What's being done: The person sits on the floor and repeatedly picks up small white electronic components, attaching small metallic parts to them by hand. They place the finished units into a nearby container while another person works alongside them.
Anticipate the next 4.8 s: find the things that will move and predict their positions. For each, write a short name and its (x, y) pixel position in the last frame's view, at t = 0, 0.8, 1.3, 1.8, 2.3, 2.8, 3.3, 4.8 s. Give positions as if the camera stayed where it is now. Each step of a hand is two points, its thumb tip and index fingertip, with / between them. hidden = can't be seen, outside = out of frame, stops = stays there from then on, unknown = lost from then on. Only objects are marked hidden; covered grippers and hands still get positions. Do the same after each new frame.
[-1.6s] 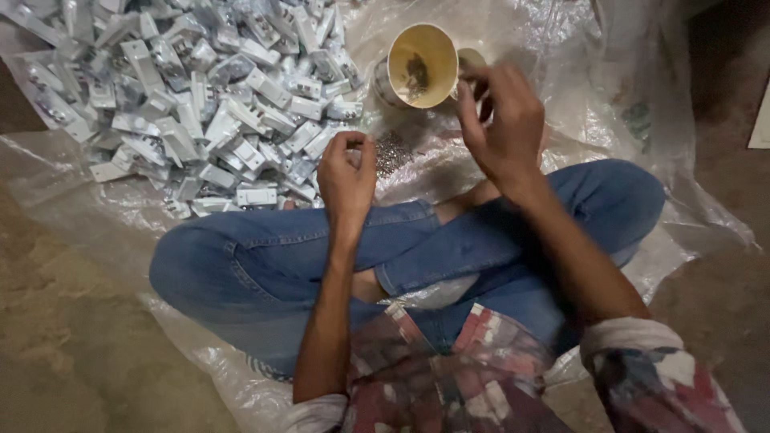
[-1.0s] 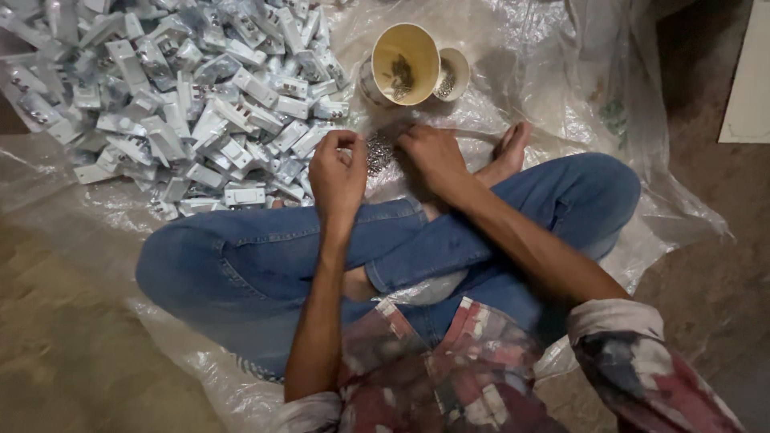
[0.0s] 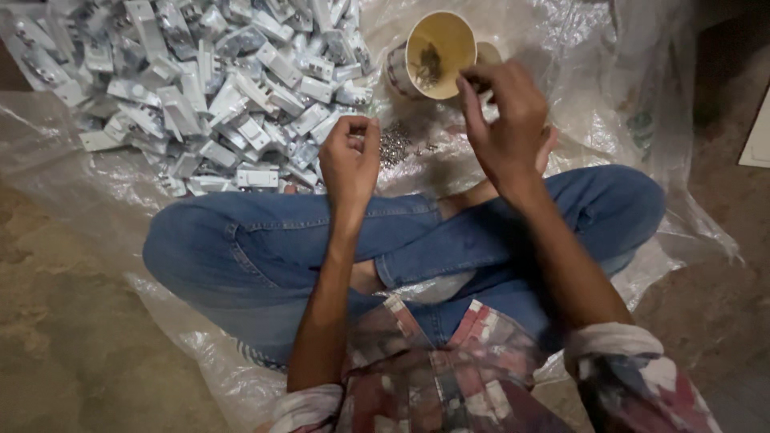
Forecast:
left hand: (374, 123)/(369, 127) (402, 137)/(393, 136) (442, 151)/(442, 137) (452, 159)/(461, 129) (447, 158)/(450, 152) (443, 144)/(443, 150) (434, 143)/(434, 135) (429, 144)/(433, 140)
right hand: (464, 84)/(469, 76) (452, 163)/(453, 159) (459, 152)/(460, 146) (451, 166)/(448, 161) (446, 165)/(444, 160) (455, 169)/(455, 157) (458, 171)/(459, 154) (450, 163)/(451, 154)

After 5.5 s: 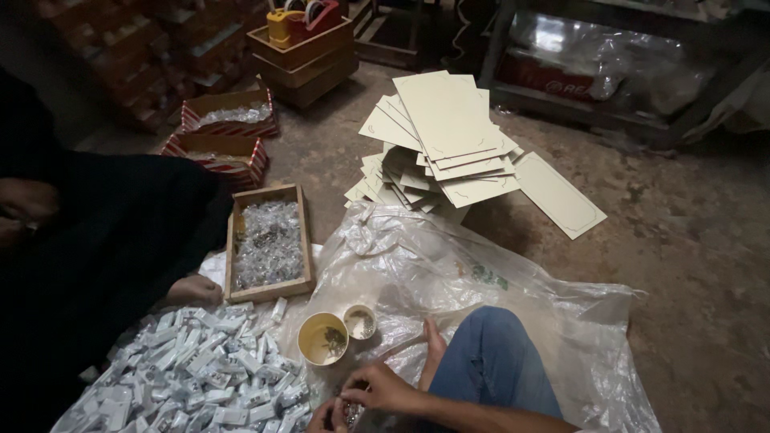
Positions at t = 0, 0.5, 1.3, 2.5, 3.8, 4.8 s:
left hand: (342, 387)/(346, 386) (336, 389)/(339, 388) (345, 393)/(343, 389) (322, 392)/(332, 393) (306, 342)/(293, 337) (320, 398)/(316, 402)
right hand: (345, 397)/(342, 391) (345, 398)/(341, 393) (342, 399)/(341, 391) (337, 400)/(337, 392) (337, 316)/(338, 308) (356, 384)/(362, 379)

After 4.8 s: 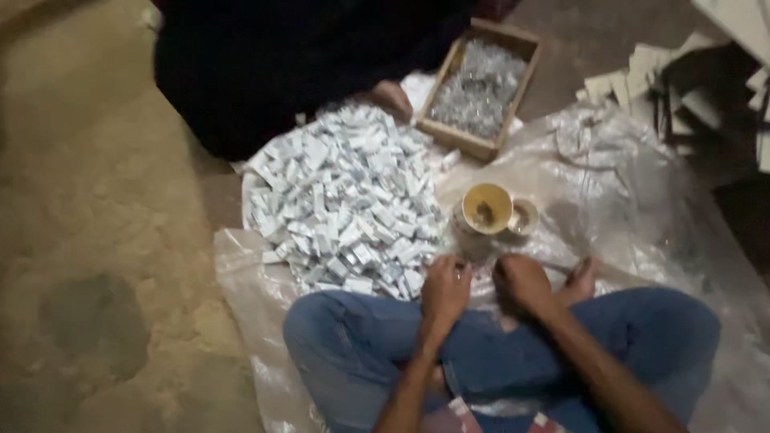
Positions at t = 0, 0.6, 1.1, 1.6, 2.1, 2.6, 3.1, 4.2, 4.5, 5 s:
small metal screw part: hidden hidden (471, 276) (475, 270) (465, 271) (463, 273) (464, 274) (467, 272) (463, 272) (511, 236)
left hand: (472, 266)/(464, 266) (475, 286)/(467, 282) (473, 286)/(469, 275) (464, 277)/(467, 272) (450, 273)/(456, 268) (454, 282)/(461, 272) (452, 279)/(460, 267) (459, 277)/(460, 266) (460, 268)/(461, 275) (469, 254)/(464, 256)
right hand: (497, 276)/(504, 276) (493, 282)/(498, 277) (475, 271)/(471, 272) (477, 270)/(475, 271) (470, 269)/(469, 267) (471, 276)/(470, 274) (479, 271)/(477, 257) (474, 271)/(471, 269) (473, 275)/(471, 267) (515, 238)/(519, 232)

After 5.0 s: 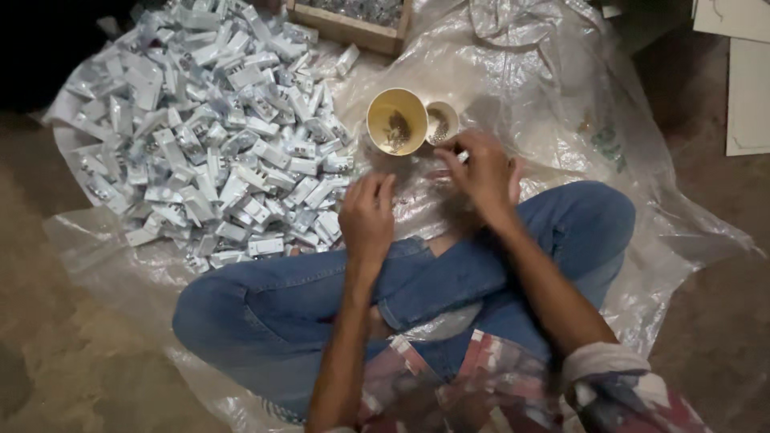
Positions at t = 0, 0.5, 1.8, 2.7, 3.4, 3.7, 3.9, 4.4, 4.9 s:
left hand: (390, 180)/(385, 183) (381, 170)/(372, 161) (388, 201)/(388, 194) (393, 201)/(390, 192) (398, 201)/(401, 204) (394, 203)/(398, 211) (397, 209)/(400, 210) (393, 203)/(400, 210) (395, 203)/(398, 212)
right hand: (440, 151)/(443, 144) (446, 157)/(448, 148) (402, 203)/(405, 196) (407, 198)/(403, 193) (410, 213)/(408, 203) (409, 218)/(407, 205) (409, 216)/(407, 202) (409, 210)/(404, 198) (410, 208)/(405, 199)

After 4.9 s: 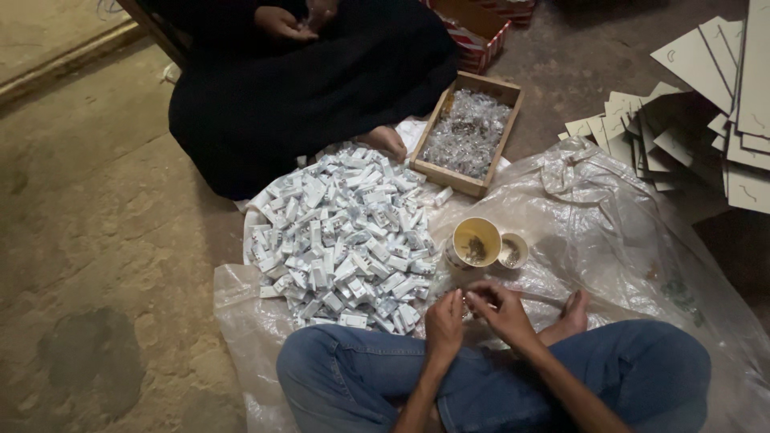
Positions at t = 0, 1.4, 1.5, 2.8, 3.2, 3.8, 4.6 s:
small metal screw part: (464, 292) (466, 295) (463, 297) (464, 300) (489, 285) (513, 267) (531, 255)
right hand: (471, 300)/(467, 293) (474, 302)/(475, 297) (472, 304)/(473, 300) (472, 307)/(470, 304) (492, 289)/(491, 282) (520, 272)/(518, 266) (538, 259)/(538, 252)

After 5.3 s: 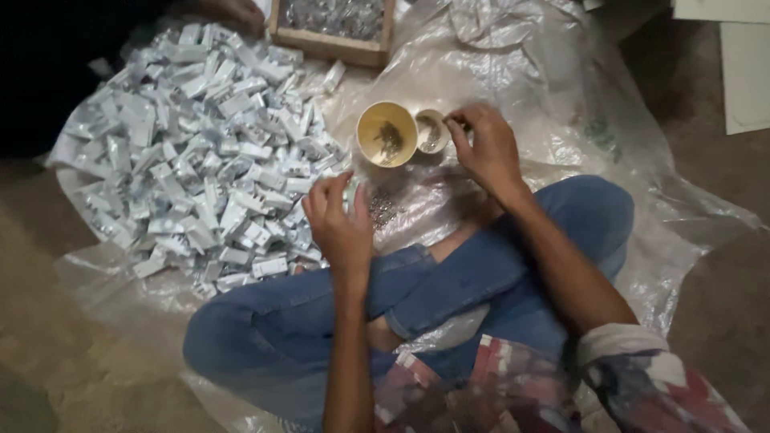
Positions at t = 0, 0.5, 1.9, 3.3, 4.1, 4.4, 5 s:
left hand: (361, 191)/(348, 177) (358, 218)/(351, 213) (394, 212)/(391, 210) (384, 212)/(379, 209) stops
right hand: (449, 132)/(452, 126) (406, 224)/(404, 210) (405, 216)/(400, 206) (398, 217)/(399, 207) stops

